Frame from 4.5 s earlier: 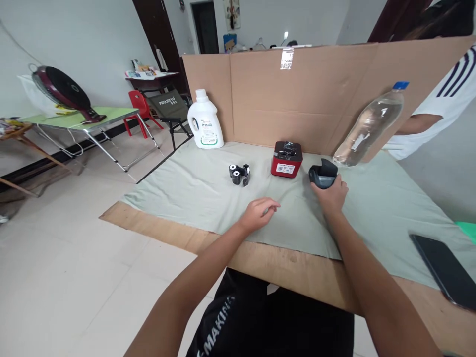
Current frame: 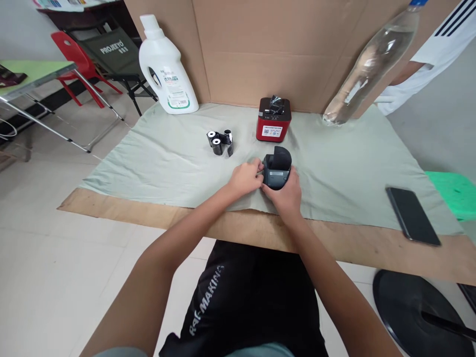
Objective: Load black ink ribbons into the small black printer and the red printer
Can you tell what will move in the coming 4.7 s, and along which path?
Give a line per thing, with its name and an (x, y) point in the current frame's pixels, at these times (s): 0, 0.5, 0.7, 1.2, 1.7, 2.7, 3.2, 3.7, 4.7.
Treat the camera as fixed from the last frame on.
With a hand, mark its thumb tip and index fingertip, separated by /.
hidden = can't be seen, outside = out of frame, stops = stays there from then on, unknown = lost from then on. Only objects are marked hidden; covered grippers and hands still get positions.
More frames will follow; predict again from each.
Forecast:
left hand: (256, 177)/(261, 170) (255, 178)/(261, 170) (255, 176)/(262, 170) (257, 175)/(262, 169) (257, 178)/(265, 166) (259, 175)/(267, 166) (261, 173)/(270, 162) (265, 186)/(279, 182) (263, 188)/(281, 178)
right hand: (262, 184)/(287, 165) (262, 184)/(286, 165) (262, 184)/(288, 165) (262, 185)/(288, 164) (263, 186)/(293, 164) (265, 187)/(291, 164) (287, 173)/(293, 166) (306, 172)/(293, 163) (288, 153)/(289, 158)

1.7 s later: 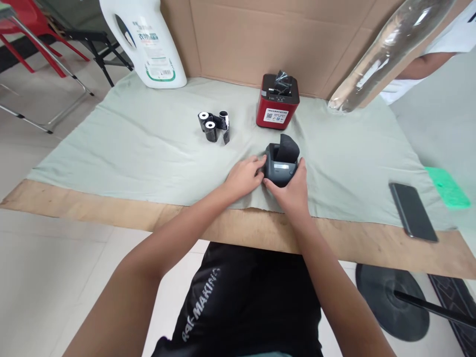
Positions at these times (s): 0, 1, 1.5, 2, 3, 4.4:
black ink ribbon roll: hidden hidden hidden hidden (284, 164) (257, 140)
left hand: (258, 171)/(267, 157) (260, 167)/(269, 157) (263, 165)/(273, 152) (268, 180)/(284, 175) (266, 183)/(286, 172) (253, 137)/(251, 147)
right hand: (265, 180)/(299, 156) (267, 181)/(296, 156) (295, 166)/(299, 158) (317, 165)/(298, 154) (295, 142)/(295, 148) (258, 145)/(256, 134)

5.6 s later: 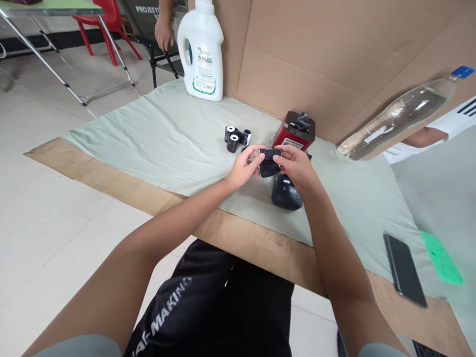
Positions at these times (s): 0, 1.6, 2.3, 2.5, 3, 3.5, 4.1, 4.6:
black ink ribbon roll: (269, 159) (213, 144) stops
black ink ribbon roll: (230, 133) (228, 130) (288, 178) (283, 177) (280, 185) (298, 165) (290, 176) (288, 177)
left hand: (266, 152)/(266, 149) (265, 162)/(270, 156) (281, 184)/(287, 169) (281, 184)/(285, 173) (280, 180)/(272, 184) (278, 193)/(289, 181) (276, 203)/(287, 195) (277, 201)/(286, 194)
right hand: (270, 156)/(272, 151) (228, 129)/(226, 125) (300, 173)/(294, 182) (290, 183)/(289, 173) (283, 189)/(282, 176) (298, 170)/(298, 167) (294, 179)/(290, 175) (290, 178)/(288, 177)

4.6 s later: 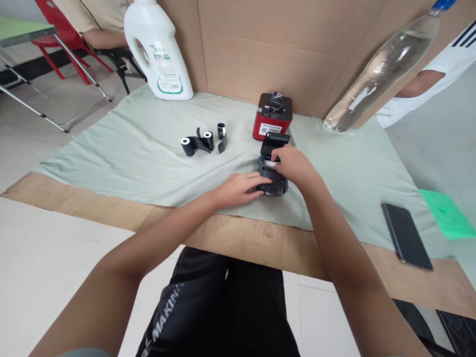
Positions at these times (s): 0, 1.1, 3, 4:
small black printer: (273, 176) (273, 176) (313, 141) (318, 142)
left hand: (261, 191)/(270, 182) (259, 186)/(272, 163) (254, 182)/(260, 157) (243, 156)/(247, 142)
right hand: (274, 165)/(272, 163) (277, 152)/(278, 162) (302, 151)/(324, 143) unknown

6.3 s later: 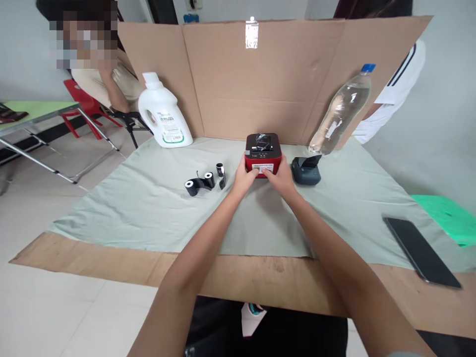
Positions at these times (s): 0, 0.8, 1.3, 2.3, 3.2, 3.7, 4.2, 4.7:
red printer: (263, 156) (264, 191) (266, 193) (266, 193) (270, 195) (270, 196) (267, 194) (266, 195)
black ink ribbon roll: hidden hidden hidden (266, 174) (266, 174) (275, 183) (266, 172) (248, 152)
left hand: (259, 172)/(255, 150) (252, 223)/(245, 186) (237, 206)/(243, 191) (239, 205)/(247, 195) (262, 197)/(259, 172) (270, 183)/(268, 187) (253, 185)/(258, 182) (243, 159)/(246, 152)
right hand: (263, 172)/(274, 153) (262, 211)/(278, 189) (276, 206)/(282, 189) (288, 200)/(282, 190) stops

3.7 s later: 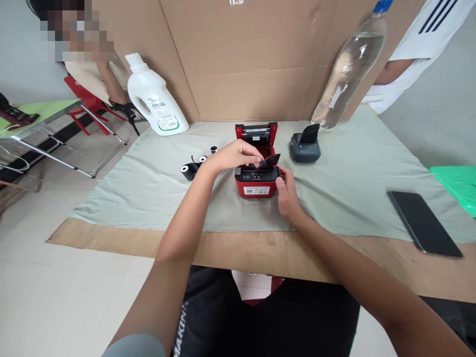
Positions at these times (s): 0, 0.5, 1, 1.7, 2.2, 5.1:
black ink ribbon roll: (266, 162) (260, 152) (235, 131) (204, 128) (194, 122) hidden
left hand: (259, 162)/(258, 166) (246, 166)/(251, 162) (228, 138)/(231, 129) (200, 129)/(199, 127) (199, 129)/(193, 121) (196, 174)/(186, 172)

